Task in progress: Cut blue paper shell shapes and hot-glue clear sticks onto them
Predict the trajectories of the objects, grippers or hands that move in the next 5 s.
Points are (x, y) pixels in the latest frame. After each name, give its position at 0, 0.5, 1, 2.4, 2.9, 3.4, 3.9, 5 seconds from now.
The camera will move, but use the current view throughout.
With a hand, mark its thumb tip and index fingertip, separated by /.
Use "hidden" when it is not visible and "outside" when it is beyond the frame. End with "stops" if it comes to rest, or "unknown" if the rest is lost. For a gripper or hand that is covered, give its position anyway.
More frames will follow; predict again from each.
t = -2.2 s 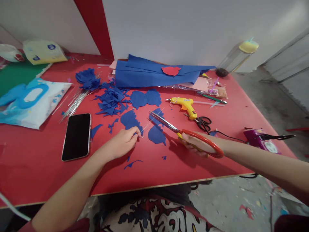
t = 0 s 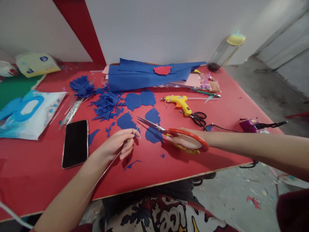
large scissors with red and yellow handles: (171, 133) (167, 137) (167, 138) (166, 137) (166, 136) (171, 123) (183, 127) (180, 133)
long clear stick: (116, 157) (120, 158) (118, 157) (118, 156) (119, 157) (116, 161) (125, 153) (124, 156)
left hand: (136, 137)/(139, 137) (140, 130)/(143, 134) (138, 132)/(144, 132) (137, 135)/(145, 133) (138, 134)/(146, 132) (138, 133)/(141, 135) (142, 133)/(140, 140) (141, 135)/(141, 143)
right hand: (164, 136)/(175, 144) (161, 144)/(175, 155) (160, 133)/(172, 153) (162, 132)/(175, 153) (159, 139)/(175, 150) (164, 126)/(177, 133) (182, 132)/(190, 134) (146, 113)/(143, 113)

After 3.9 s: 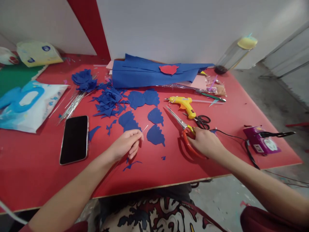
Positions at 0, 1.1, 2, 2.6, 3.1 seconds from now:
large scissors with red and yellow handles: (187, 130) (184, 136) stops
long clear stick: (126, 153) (125, 156) (129, 155) (130, 154) (136, 148)
short clear stick piece: hidden (146, 113) (153, 111) (153, 112) (152, 113)
right hand: (185, 134)/(193, 137) (149, 112)/(146, 112) (158, 108)/(154, 112) (156, 108)/(152, 111) (153, 128)/(149, 129)

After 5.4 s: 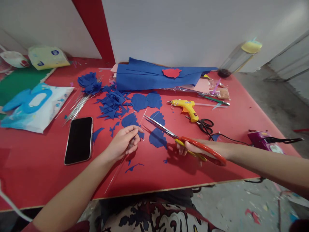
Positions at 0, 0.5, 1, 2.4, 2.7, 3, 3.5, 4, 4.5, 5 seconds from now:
large scissors with red and yellow handles: hidden hidden (177, 143) hidden (175, 132) (183, 127) (186, 130) stops
long clear stick: (126, 150) (122, 158) (123, 158) (128, 154) (134, 148) (137, 147) stops
short clear stick piece: hidden hidden hidden hidden (144, 118) (144, 118) (144, 118) (144, 118) (142, 117) (154, 115)
left hand: (140, 129)/(141, 132) (140, 132)/(144, 135) (144, 134)/(146, 138) (146, 135)/(146, 140) (146, 134)/(146, 140) (147, 136)/(147, 142) (148, 136)/(148, 142) stops

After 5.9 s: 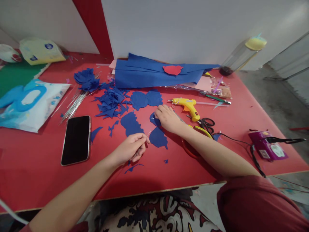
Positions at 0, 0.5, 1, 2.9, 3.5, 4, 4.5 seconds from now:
large scissors with red and yellow handles: (191, 129) (191, 129) (191, 129) (201, 134) (190, 143) (180, 140) (176, 139)
long clear stick: (138, 147) (138, 147) (142, 147) (135, 133) (133, 124) (133, 129) (131, 133)
left hand: (149, 138)/(149, 144) (148, 138)/(149, 144) (152, 141)/(150, 147) (142, 131)/(145, 132) (136, 125)/(141, 127) (137, 128)/(142, 131) (137, 129)/(143, 135)
right hand: (160, 115)/(157, 118) (158, 115)/(157, 117) (151, 140)/(150, 143) (190, 144)/(194, 146) (183, 141)/(180, 156) (179, 138)/(177, 159) unknown

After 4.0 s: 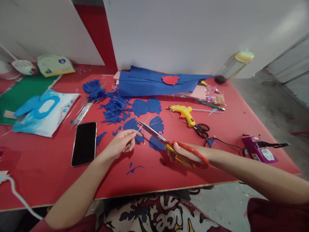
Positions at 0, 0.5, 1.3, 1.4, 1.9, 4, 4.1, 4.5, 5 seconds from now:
large scissors with red and yellow handles: (171, 145) (169, 144) (167, 143) (166, 143) (166, 142) (164, 145) (165, 146) (167, 142) (165, 139)

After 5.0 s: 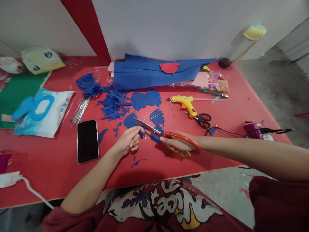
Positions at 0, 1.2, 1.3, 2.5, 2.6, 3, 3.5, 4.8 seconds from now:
large scissors with red and yellow handles: (166, 135) (186, 129) stops
long clear stick: (137, 131) (139, 135) (139, 135) (140, 133) (140, 133) (141, 132) (142, 131) (146, 133)
short clear stick piece: hidden (143, 118) (143, 118) (141, 117) (141, 117) (156, 115) stops
left hand: (142, 127)/(143, 132) (144, 128)/(143, 135) (144, 128)/(143, 135) (145, 128)/(144, 136) (145, 129)/(144, 137) (145, 129)/(144, 136) (145, 129)/(145, 137) (149, 134)/(148, 142)
right hand: (157, 137)/(172, 148) (185, 134)/(191, 135) (185, 134)/(192, 135) (141, 117)/(141, 119) (142, 115)/(142, 117) (162, 111)/(160, 116) (159, 119)/(158, 121) (155, 125)/(154, 124)

